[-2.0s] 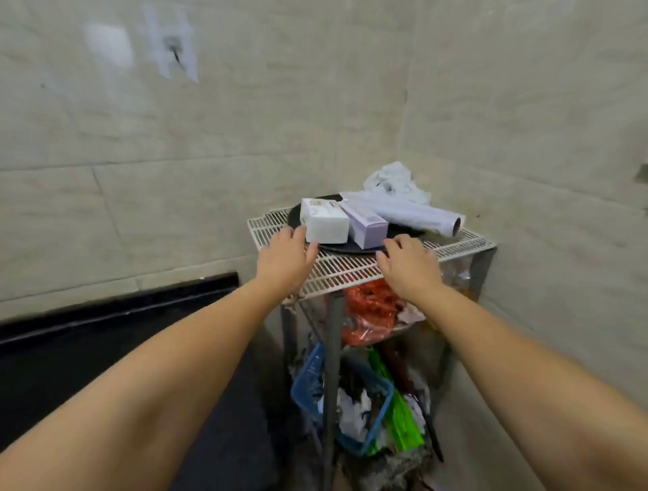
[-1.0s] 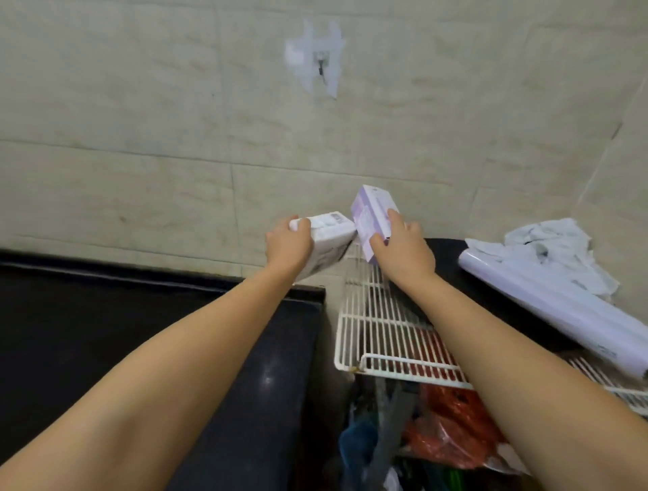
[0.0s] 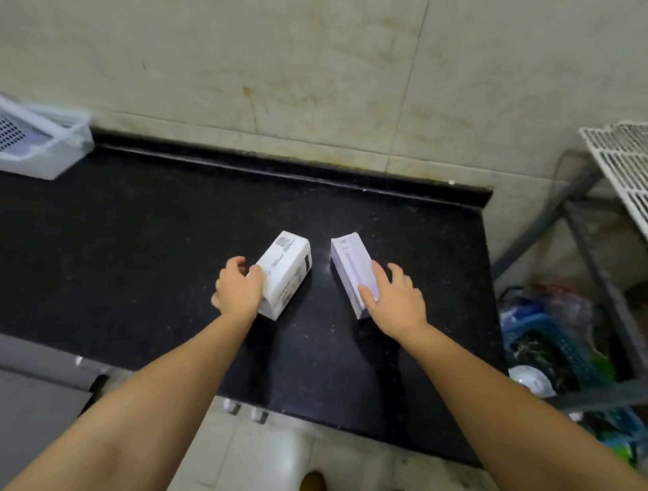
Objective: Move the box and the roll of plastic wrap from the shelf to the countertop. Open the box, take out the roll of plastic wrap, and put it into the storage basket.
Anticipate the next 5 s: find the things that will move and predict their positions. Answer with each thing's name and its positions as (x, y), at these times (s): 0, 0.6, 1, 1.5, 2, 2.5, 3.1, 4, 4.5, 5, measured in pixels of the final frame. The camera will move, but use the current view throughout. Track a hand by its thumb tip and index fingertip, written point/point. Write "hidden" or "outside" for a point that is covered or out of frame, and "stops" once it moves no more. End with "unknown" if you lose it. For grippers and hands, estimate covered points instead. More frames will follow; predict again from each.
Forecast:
long purple and white carton: (354, 271) (358, 270) (358, 270) (358, 270) (358, 270) (360, 277) (363, 285) (187, 247) outside outside
thick roll of plastic wrap: hidden outside outside outside outside outside (446, 226) (303, 207) outside (21, 221)
white wrapping paper sheet: hidden outside outside outside outside outside (473, 282) (346, 256) (64, 316) (59, 259)
left hand: (251, 268)/(244, 260) outside outside outside outside outside (377, 254)/(360, 233) (216, 265)/(171, 231) outside outside
right hand: (363, 284)/(376, 259) outside outside outside outside outside (445, 240)/(458, 222) (302, 221)/(313, 193) outside (14, 229)/(41, 209)

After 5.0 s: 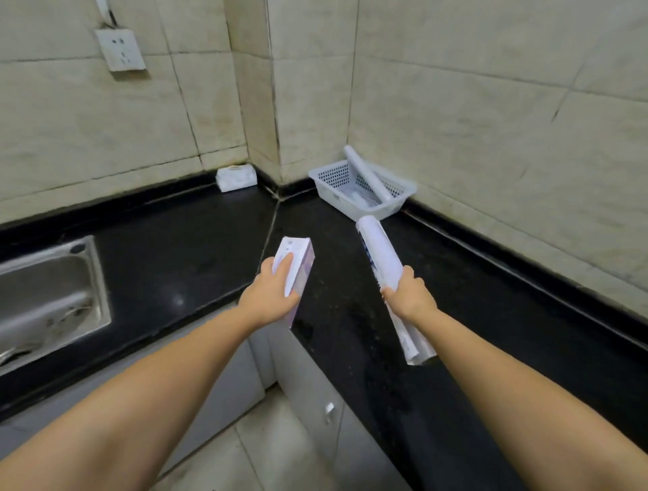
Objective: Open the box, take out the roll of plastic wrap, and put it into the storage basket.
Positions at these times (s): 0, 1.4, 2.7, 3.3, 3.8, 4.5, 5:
long purple and white carton: (293, 275) (356, 198) (371, 174) (363, 166) (370, 157) (344, 180) (317, 225)
thick roll of plastic wrap: (391, 281) (417, 321) stops
small blue and white plastic roll pack: hidden hidden hidden (381, 176) (385, 169) (379, 195) (379, 212)
left hand: (295, 287)/(289, 251) (353, 220)/(367, 197) (370, 197)/(383, 169) (370, 198)/(384, 169) (375, 188)/(385, 158) (358, 202)/(372, 178) (326, 242)/(341, 226)
right hand: (385, 287)/(404, 275) (381, 198)/(391, 201) (401, 188)/(424, 169) (390, 164)/(398, 154) (375, 175)/(374, 179) (391, 193)/(388, 190) (393, 210)/(390, 210)

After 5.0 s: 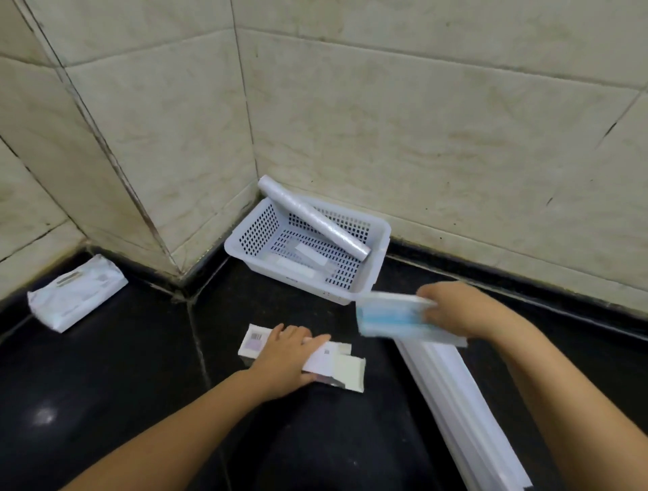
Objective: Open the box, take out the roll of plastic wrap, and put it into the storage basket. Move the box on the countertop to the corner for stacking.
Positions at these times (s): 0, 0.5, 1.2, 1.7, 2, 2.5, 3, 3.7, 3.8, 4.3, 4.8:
thick roll of plastic wrap: (464, 410) (464, 410) (464, 410) (424, 380) (434, 360) (428, 263) (309, 217) (310, 229) stops
white wrapping paper sheet: (446, 420) (446, 420) (446, 420) (434, 406) (424, 409) (387, 378) stops
small blue and white plastic roll pack: (405, 318) (305, 237) (298, 253) stops
left hand: (321, 375)/(327, 330) (293, 283)/(287, 277) (311, 279)/(309, 264) (417, 351)/(391, 350) (397, 372)/(400, 375) (346, 292)/(337, 298) (302, 288)/(296, 283) (309, 281)/(302, 272) (325, 269)/(319, 260) (602, 388)/(587, 362) outside
right hand: (427, 311)/(429, 317) (323, 236)/(314, 223) (351, 227)/(346, 233) (438, 395)/(449, 365) (446, 383)/(458, 360) (425, 280)/(435, 253) (312, 226)/(314, 200) (341, 229)/(348, 206) (373, 227)/(379, 206) outside outside

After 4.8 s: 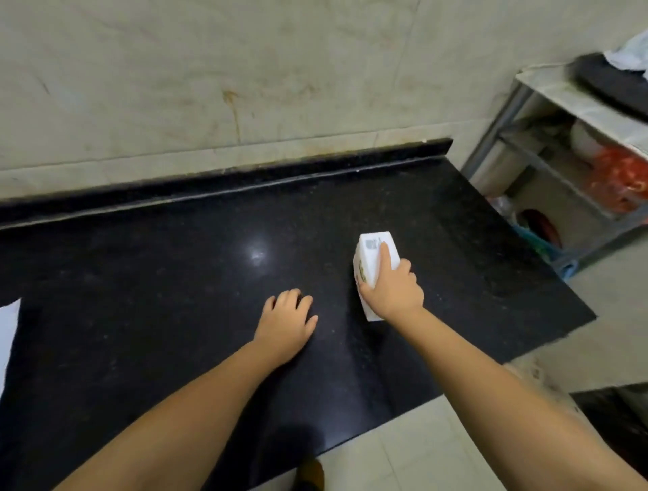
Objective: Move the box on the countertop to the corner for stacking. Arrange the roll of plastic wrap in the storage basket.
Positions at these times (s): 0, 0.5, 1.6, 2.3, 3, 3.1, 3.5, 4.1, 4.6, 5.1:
white rectangular tissue pack: (377, 271) (343, 248) outside outside outside outside outside outside stops
right hand: (360, 279)/(386, 243) (325, 253)/(341, 209) outside outside outside outside outside outside outside outside

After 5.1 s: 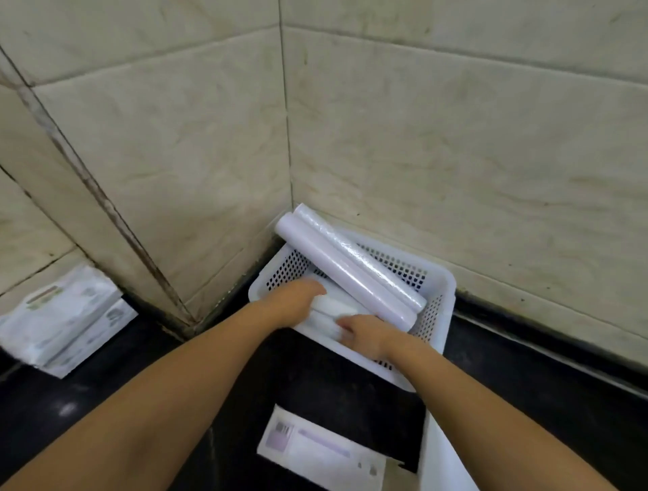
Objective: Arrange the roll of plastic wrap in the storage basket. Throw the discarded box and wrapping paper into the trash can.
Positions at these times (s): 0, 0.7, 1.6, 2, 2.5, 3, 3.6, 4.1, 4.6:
long purple and white carton: (326, 456) (326, 456) (326, 456) (326, 456) (326, 456) (326, 456) (326, 456) (323, 467) outside
thick roll of plastic wrap: (344, 271) (344, 271) (344, 271) (339, 259) (369, 223) (358, 250) (362, 260) stops
white wrapping paper sheet: (441, 461) (441, 461) (441, 461) (441, 461) (441, 461) (441, 461) (441, 461) outside outside
small blue and white plastic roll pack: (331, 307) (335, 307) (319, 310) (339, 326) stops
thin shiny roll of plastic wrap: (359, 257) (359, 257) (359, 257) (359, 257) (349, 251) (346, 272) stops
left hand: (311, 297)/(323, 287) (325, 294)/(331, 277) (277, 286)/(304, 279) (319, 312)/(333, 306) (346, 279)/(373, 266) (342, 282)/(361, 263) (377, 359)/(387, 350) outside/(346, 434) outside/(482, 461)
right hand: (338, 335)/(337, 327) (325, 334)/(334, 324) (349, 324)/(345, 315) (348, 287)/(358, 267) (389, 265)/(397, 235) (379, 279)/(381, 251) (459, 325)/(457, 299) outside outside

